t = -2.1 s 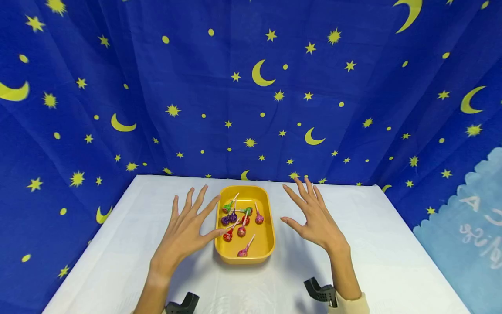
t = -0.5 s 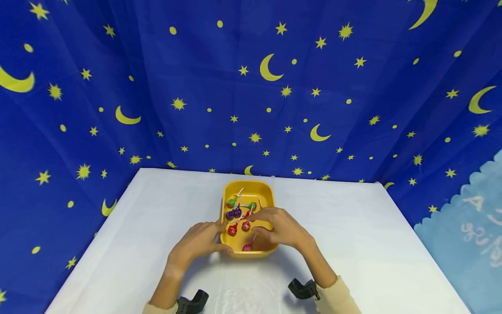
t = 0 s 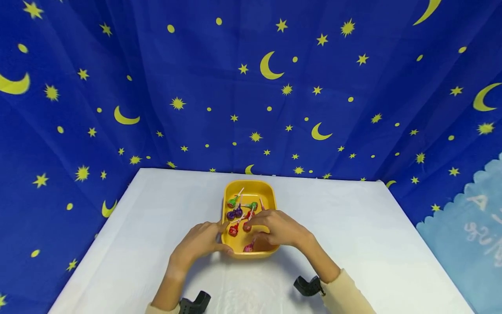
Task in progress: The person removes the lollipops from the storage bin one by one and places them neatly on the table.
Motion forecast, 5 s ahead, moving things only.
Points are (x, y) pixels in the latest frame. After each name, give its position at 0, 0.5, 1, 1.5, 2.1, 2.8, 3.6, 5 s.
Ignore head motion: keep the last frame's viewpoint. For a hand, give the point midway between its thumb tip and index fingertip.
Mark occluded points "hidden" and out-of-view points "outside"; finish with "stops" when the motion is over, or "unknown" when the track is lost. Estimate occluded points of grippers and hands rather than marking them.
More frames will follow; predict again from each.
pink lollipop: (249, 249) (249, 249) (249, 249) (249, 249) (249, 249) (249, 248) (251, 248) (255, 223)
right hand: (249, 235) (250, 245) (249, 248) (252, 248) (251, 246) (253, 248) (248, 249) (251, 227)

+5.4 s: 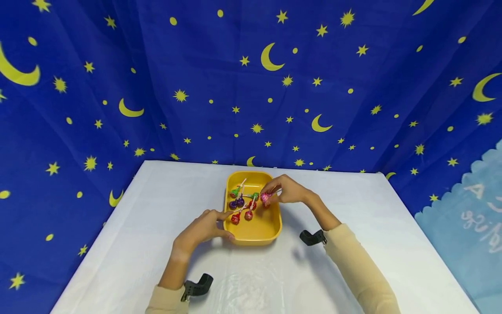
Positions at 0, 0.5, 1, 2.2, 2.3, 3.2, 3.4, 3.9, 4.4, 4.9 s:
pink lollipop: (267, 198) (280, 185) (288, 189) (293, 191) stops
right hand: (262, 199) (275, 186) (285, 190) (291, 191) (291, 190) (280, 183) (271, 184) (250, 195) (244, 204) (244, 213)

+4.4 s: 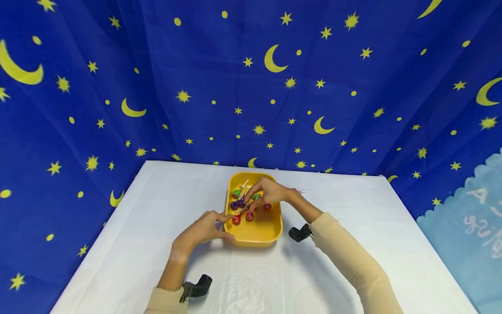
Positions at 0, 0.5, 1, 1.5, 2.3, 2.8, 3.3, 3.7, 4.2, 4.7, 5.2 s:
pink lollipop: (250, 215) (249, 216) (250, 215) (246, 212) (246, 213) (247, 208) (249, 203) (252, 197) (266, 191) (287, 189) (294, 197)
right hand: (245, 206) (245, 214) (246, 216) (246, 216) (245, 216) (243, 210) (245, 205) (248, 199) (263, 193) (283, 191) (292, 198)

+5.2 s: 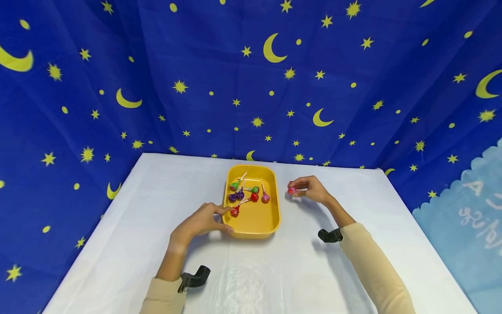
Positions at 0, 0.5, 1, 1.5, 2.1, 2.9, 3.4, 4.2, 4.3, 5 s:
right hand: (290, 191) (293, 196) (294, 199) (293, 199) (296, 193) (277, 185) (265, 189) (262, 198) stops

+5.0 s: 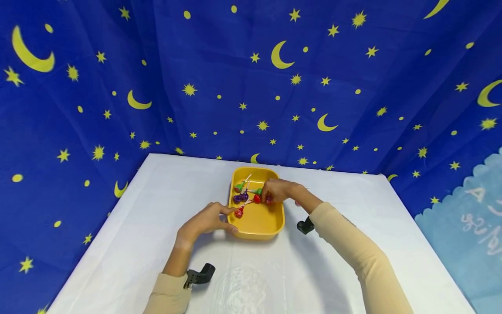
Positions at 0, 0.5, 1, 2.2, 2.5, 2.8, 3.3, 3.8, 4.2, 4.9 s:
pink lollipop: (268, 200) (266, 198) (266, 191) (292, 191) (300, 199) (307, 207) stops
right hand: (265, 203) (263, 201) (260, 195) (287, 194) (296, 202) (300, 211) (301, 215) (301, 211) (295, 199) (254, 201)

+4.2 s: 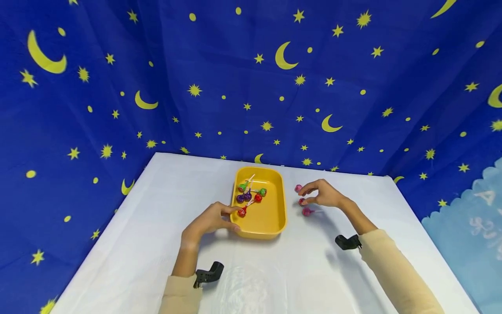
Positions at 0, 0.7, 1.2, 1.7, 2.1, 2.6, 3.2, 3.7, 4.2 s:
red lollipop: (242, 212) (242, 212) (242, 212) (241, 212) (242, 210) (252, 199) (280, 193) (295, 196) (309, 210)
right hand: (298, 200) (256, 201) (242, 210) (239, 214) (239, 212) (251, 200) (277, 195) (292, 198) (305, 212)

